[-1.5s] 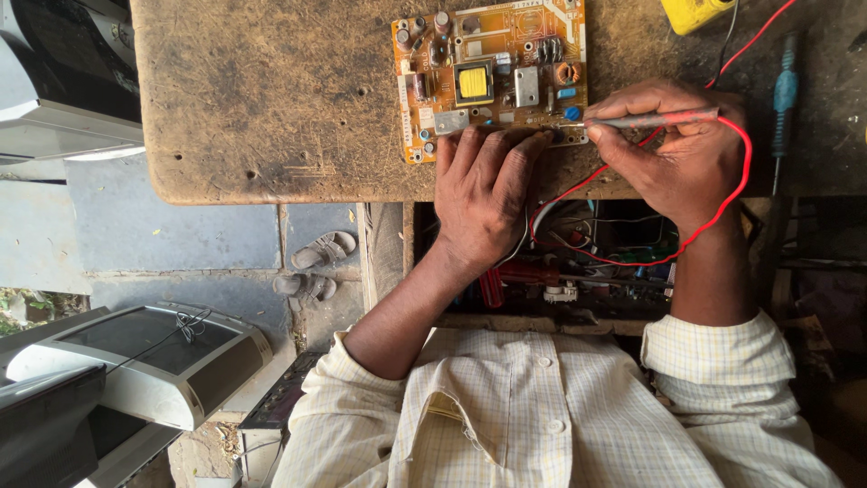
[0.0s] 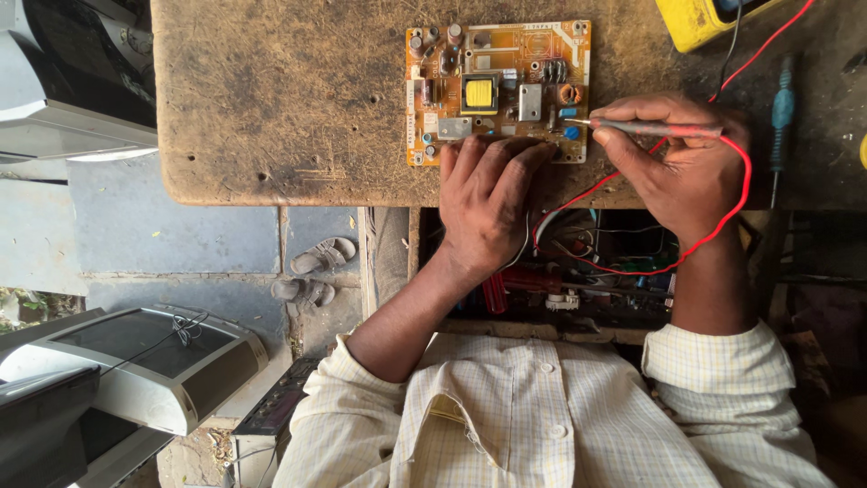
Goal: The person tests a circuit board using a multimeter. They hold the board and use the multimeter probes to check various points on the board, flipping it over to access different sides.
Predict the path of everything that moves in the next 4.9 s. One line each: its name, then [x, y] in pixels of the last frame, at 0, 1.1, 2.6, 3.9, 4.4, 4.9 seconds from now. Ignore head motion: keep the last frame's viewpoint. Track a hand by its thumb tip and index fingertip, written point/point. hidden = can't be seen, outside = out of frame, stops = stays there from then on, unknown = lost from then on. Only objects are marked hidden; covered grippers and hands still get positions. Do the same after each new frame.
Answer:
red multimeter probe: [653, 127] [641, 132] [636, 102] stops
thin black test lead: [523, 247] [524, 243] [532, 231] stops
left hand: [554, 184]/[548, 141] [537, 167]/[541, 139] [547, 171]/[545, 139] stops
right hand: [601, 129]/[612, 120] [590, 132]/[603, 120] [584, 105]/[596, 101] [584, 108]/[595, 96] [585, 108]/[597, 101] [583, 103]/[597, 93]

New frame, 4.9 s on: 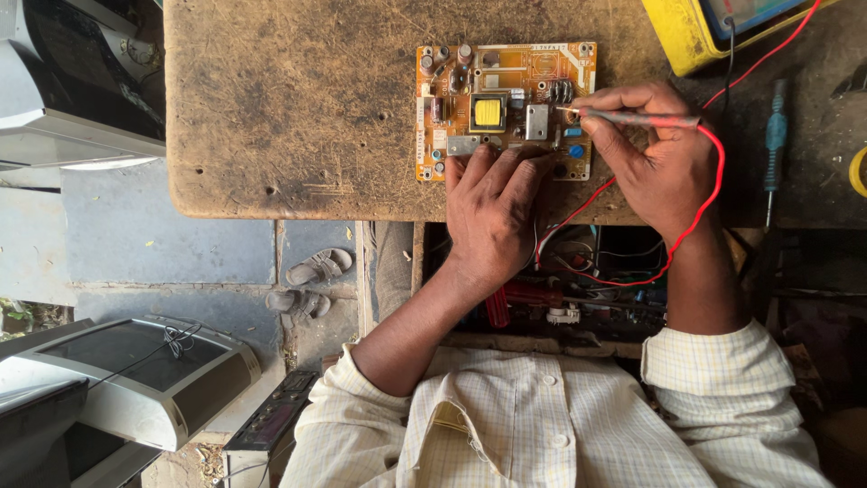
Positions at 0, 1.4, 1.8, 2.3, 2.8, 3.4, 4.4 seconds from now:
red multimeter probe: [637, 118] [621, 131] [619, 131] [623, 130] [621, 131] [629, 125] [646, 116]
thin black test lead: [535, 241] [534, 243] [534, 243] [534, 243] [532, 244] [533, 244] [492, 165]
left hand: [553, 186]/[550, 155] [552, 187]/[549, 157] [548, 185]/[547, 155] [547, 189]/[545, 157] [549, 189]/[546, 157] [546, 185]/[550, 155] [547, 80]/[541, 80]
right hand: [586, 120]/[599, 111] [574, 125]/[587, 124] [575, 124]/[588, 123] [577, 123]/[593, 121] [577, 124]/[590, 123] [586, 122]/[596, 117] [601, 114]/[612, 105]

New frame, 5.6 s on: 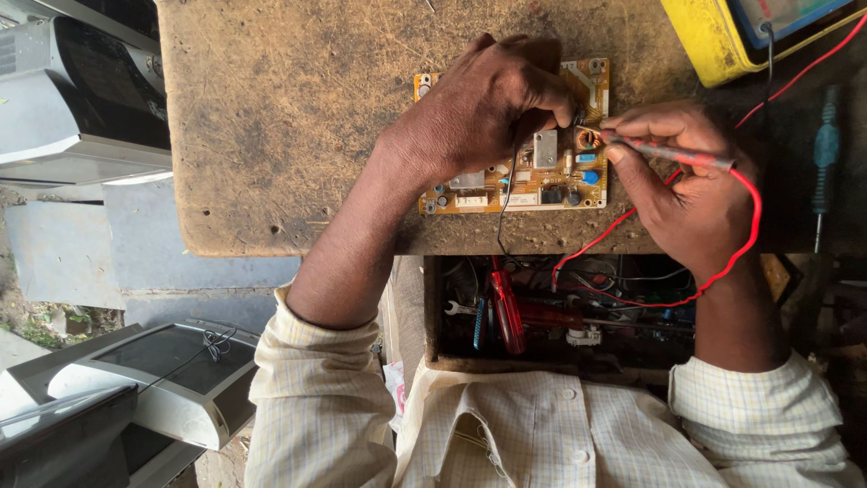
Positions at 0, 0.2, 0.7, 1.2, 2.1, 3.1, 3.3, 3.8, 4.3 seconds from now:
red multimeter probe: [667, 152] [655, 156] [644, 158] [644, 156] [649, 155] [648, 152] [652, 149] [699, 137] [698, 152]
left hand: [557, 128]/[563, 123] [557, 130]/[566, 126] [555, 129]/[566, 135] [559, 132]/[569, 134] [549, 132]/[566, 137] [549, 128]/[568, 132] [544, 131]/[563, 134] [547, 115]/[561, 126] [584, 142]/[572, 128]
right hand: [608, 145]/[623, 135] [599, 150]/[617, 138] [588, 152]/[606, 145] [589, 151]/[607, 148] [591, 154]/[607, 151] [588, 152]/[601, 147] [588, 154]/[601, 146] [636, 142]/[645, 140] [600, 180]/[642, 148]

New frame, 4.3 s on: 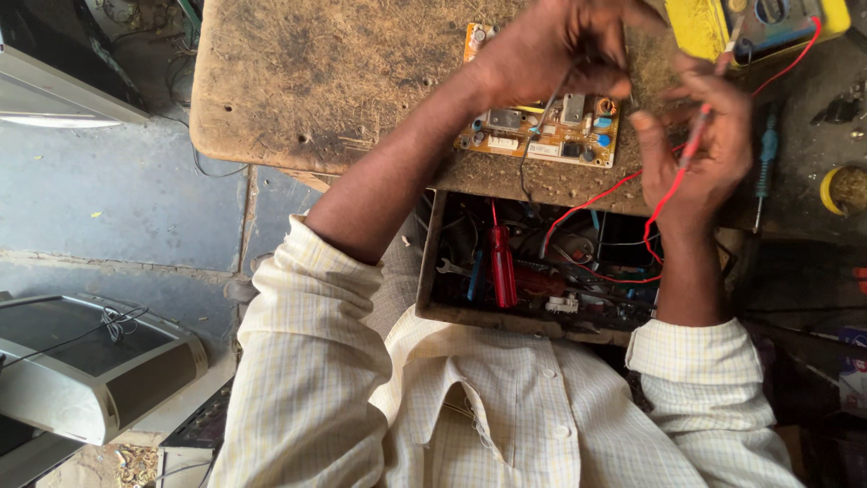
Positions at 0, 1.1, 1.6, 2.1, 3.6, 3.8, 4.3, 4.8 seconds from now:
orange and green circuit board: [540, 98] [540, 98] [545, 91] [573, 95] [638, 58] stops
red multimeter probe: [704, 111] [526, 230] stops
thin black test lead: [528, 146] hidden [437, 320] stops
right hand: [642, 111]/[684, 81] [619, 214]/[614, 185] [598, 141]/[639, 90] [618, 129]/[685, 61] [687, 111]/[726, 89] [692, 118]/[728, 87] [689, 137]/[727, 90] [678, 143]/[731, 89]

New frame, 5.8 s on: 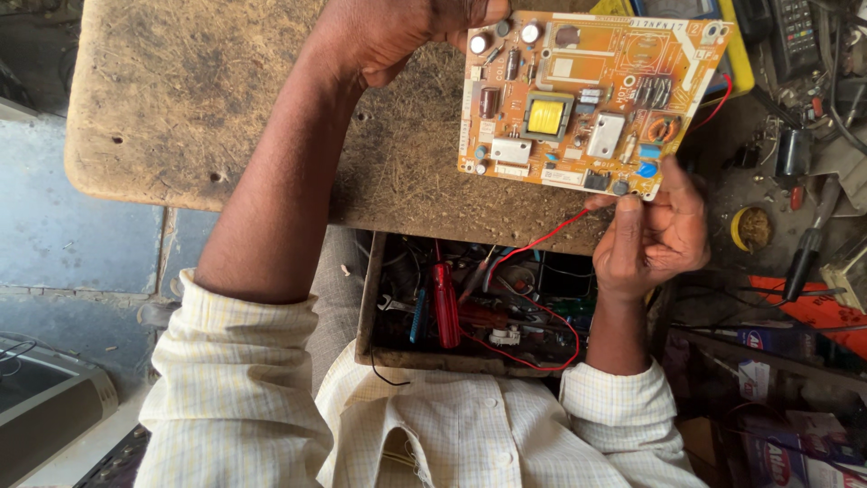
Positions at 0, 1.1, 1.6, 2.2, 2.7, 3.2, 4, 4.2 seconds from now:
orange and green circuit board: [587, 103] [587, 92] [589, 101] [581, 133] [578, 136] [579, 138] [573, 136] [570, 130]
left hand: [481, 31]/[484, 22] [498, 17]/[497, 22] [495, 51]/[493, 50] [479, 118]/[481, 107] [475, 128]/[476, 116] [472, 134]/[471, 122] [473, 125]/[470, 116] [480, 112]/[473, 101]
right hand: [633, 195]/[673, 155] [679, 176]/[647, 193] [693, 181]/[659, 187] [711, 180]/[669, 191] [708, 179]/[665, 193] [710, 177]/[666, 197] [703, 172]/[659, 183] [698, 174]/[656, 181]

